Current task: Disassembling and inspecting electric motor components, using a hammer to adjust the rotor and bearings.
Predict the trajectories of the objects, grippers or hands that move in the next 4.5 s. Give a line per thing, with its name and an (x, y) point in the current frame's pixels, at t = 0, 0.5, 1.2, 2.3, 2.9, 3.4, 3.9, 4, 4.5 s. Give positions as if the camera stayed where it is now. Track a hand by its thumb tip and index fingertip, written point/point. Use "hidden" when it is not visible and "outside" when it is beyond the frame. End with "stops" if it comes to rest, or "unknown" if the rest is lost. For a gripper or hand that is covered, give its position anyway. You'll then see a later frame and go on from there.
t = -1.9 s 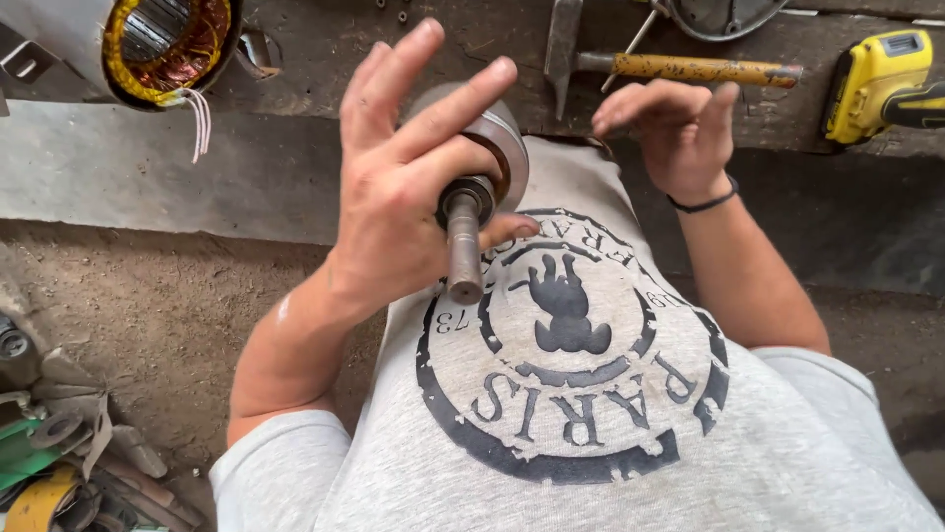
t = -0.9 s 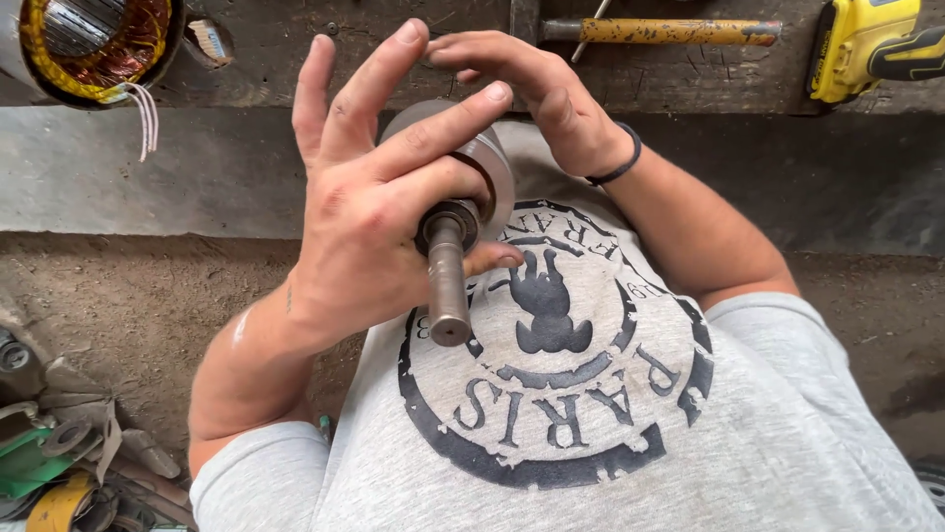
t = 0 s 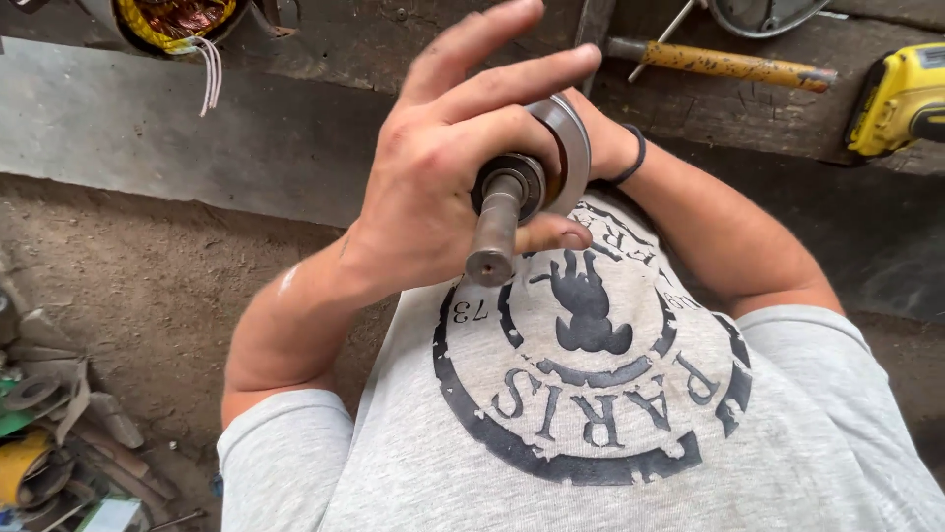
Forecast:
metal motor rotor with shaft and bearings: (529, 154) (494, 125) (519, 98) (500, 76) (496, 104) (504, 101) (531, 85) (544, 84) (566, 103)
left hand: (596, 231)/(551, 172) (399, 112)/(439, 93) (439, 13)/(491, 11) (449, 131)/(445, 42) (505, 91)/(497, 98) (509, 90)/(498, 90) (522, 88)/(508, 83) (528, 90)/(544, 55) (500, 71)/(491, 67)
right hand: (509, 164)/(522, 90) (547, 173)/(586, 139) (528, 136)/(612, 96) (510, 93)/(582, 88) (459, 145)/(542, 135) (471, 172)/(537, 106) (531, 121)/(573, 87) (557, 118)/(599, 90) (591, 133)/(610, 112)

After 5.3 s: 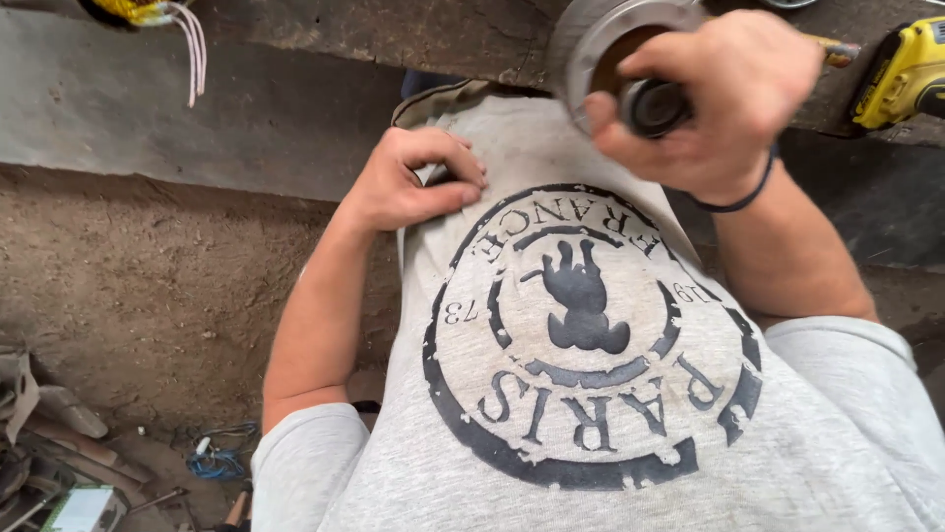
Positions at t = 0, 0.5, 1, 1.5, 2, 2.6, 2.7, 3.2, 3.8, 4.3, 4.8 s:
metal motor rotor with shaft and bearings: (626, 56) (618, 107) (601, 109) (574, 142) (563, 154) (587, 106) (577, 102) (565, 109) (503, 42) (507, 59) (535, 107)
left hand: (484, 197)/(478, 189) (587, 128)/(603, 36) (475, 56)/(496, 63) (492, 141)/(474, 140) (465, 228)/(483, 181) (562, 165)/(554, 102) (557, 138)/(545, 104) (589, 122)/(585, 95) (523, 69)/(507, 40) (528, 90)/(524, 59) (550, 135)/(529, 90)
right hand: (597, 86)/(630, 66) (607, 140)/(652, 118) (673, 105)/(679, 86) (645, 112)/(609, 97) (631, 119)/(619, 111) (629, 80)/(601, 81) (618, 68)/(588, 57) (627, 58)/(523, 7) (602, 133)/(572, 107) (555, 110)/(548, 85) (530, 123)/(524, 50)

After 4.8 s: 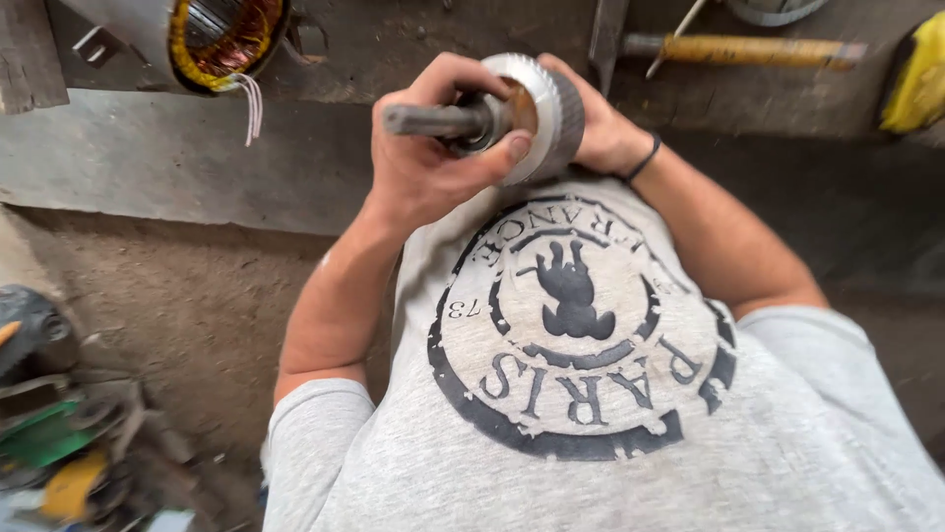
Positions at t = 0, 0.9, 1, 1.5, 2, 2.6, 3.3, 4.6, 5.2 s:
metal motor rotor with shaft and bearings: (526, 118) (504, 83) (511, 70) (541, 20) (525, 49) (556, 39) outside (630, 8) (538, 57)
left hand: (525, 133)/(501, 94) outside outside (435, 151)/(460, 138) (475, 112)/(463, 17) (496, 43)/(497, 25) (441, 22)/outside (566, 43)/outside (557, 56)/(564, 41)
right hand: (532, 138)/(525, 76) (502, 70)/(508, 47) (506, 55)/(509, 35) (525, 11)/outside (521, 46)/(537, 28) (600, 30)/(611, 13) (552, 59)/(547, 48) outside/(692, 11) (527, 82)/(554, 55)

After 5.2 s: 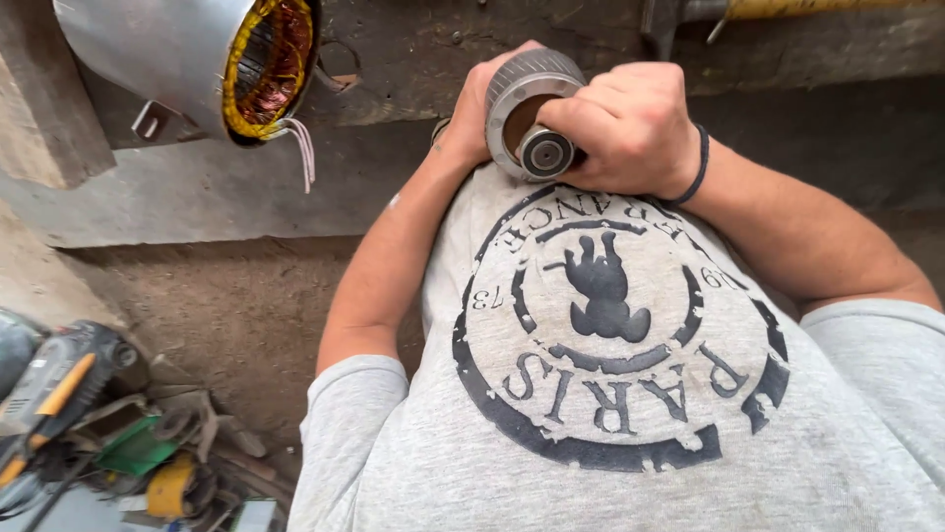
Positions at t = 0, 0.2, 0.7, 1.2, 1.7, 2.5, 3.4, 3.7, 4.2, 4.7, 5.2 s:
metal motor rotor with shaft and bearings: (534, 109) (535, 113) (515, 116) (527, 111) (524, 103) (501, 117) (491, 118) (487, 122) (491, 118) (495, 117) (508, 124)
left hand: (553, 96)/(559, 81) (540, 97)/(540, 93) (430, 95)/(439, 109) (536, 147)/(535, 67) (486, 112)/(516, 62) (488, 87)/(501, 100) (418, 66)/(489, 99) (438, 64)/(478, 112) (446, 64)/(487, 101) (443, 62)/(467, 106) (486, 88)/(500, 110)
right hand: (525, 149)/(548, 117) (521, 149)/(549, 122) (499, 127)/(529, 104) (516, 139)/(548, 90) (517, 108)/(565, 101) (508, 141)/(544, 131) (511, 143)/(543, 119) (512, 166)/(532, 123) (520, 161)/(538, 119) (538, 131)/(550, 113) (547, 140)/(561, 124)

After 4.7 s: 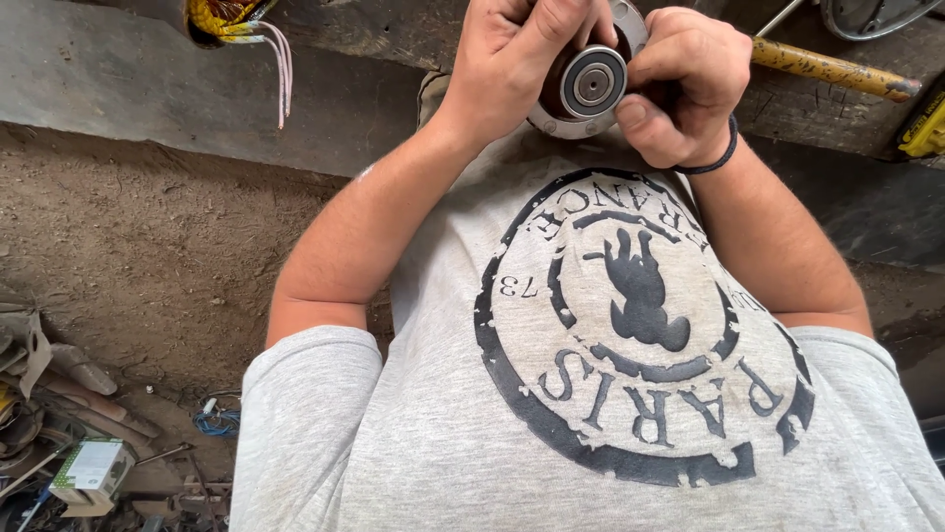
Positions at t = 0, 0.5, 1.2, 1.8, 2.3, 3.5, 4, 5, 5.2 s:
metal motor rotor with shaft and bearings: (588, 71) (603, 83) (622, 90) (617, 97) (620, 102) (615, 89) (636, 67) (637, 117) (630, 96)
left hand: outside/(566, 48) (628, 34)/(610, 64) (627, 64)/(600, 98) (625, 94)/(612, 105) (621, 84)/(614, 104) (609, 131)/(652, 15) (602, 32)/(640, 8) (478, 187)/(506, 208) (518, 108)/(519, 41)
right hand: (624, 99)/(630, 80) (634, 114)/(638, 97) (657, 82)/(644, 96) (637, 118)/(639, 113) (701, 96)/(637, 119) (570, 134)/(607, 67) (643, 62)/(671, 47) (641, 115)/(674, 112) (612, 117)/(644, 120)

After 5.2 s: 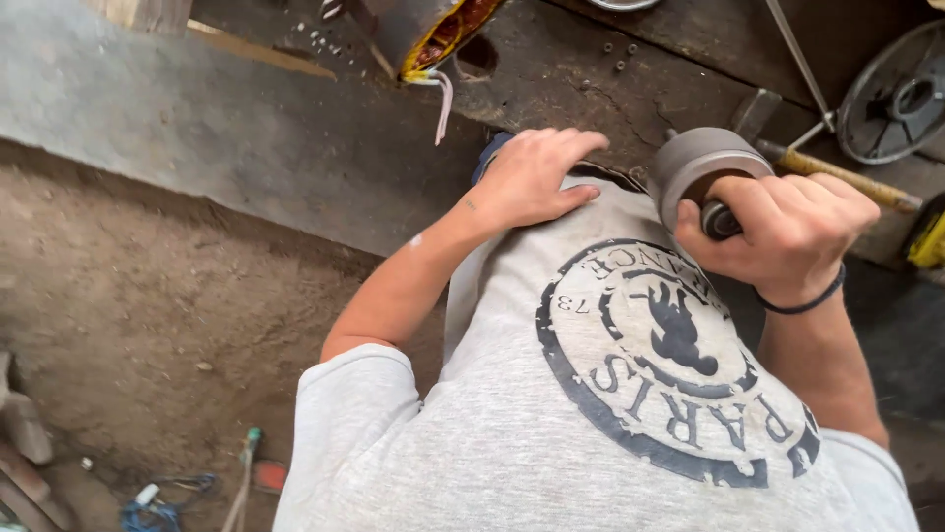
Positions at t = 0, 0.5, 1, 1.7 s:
metal motor rotor with shaft and bearings: (709, 180) (640, 180) (628, 140) (771, 148)
left hand: (596, 191)/(603, 143) (611, 179)/(631, 153) (561, 146)/(567, 119) (661, 180)/(681, 131)
right hand: (694, 193)/(717, 200) (647, 192)/(666, 195) (671, 129)/(661, 134) (768, 183)/(768, 173)

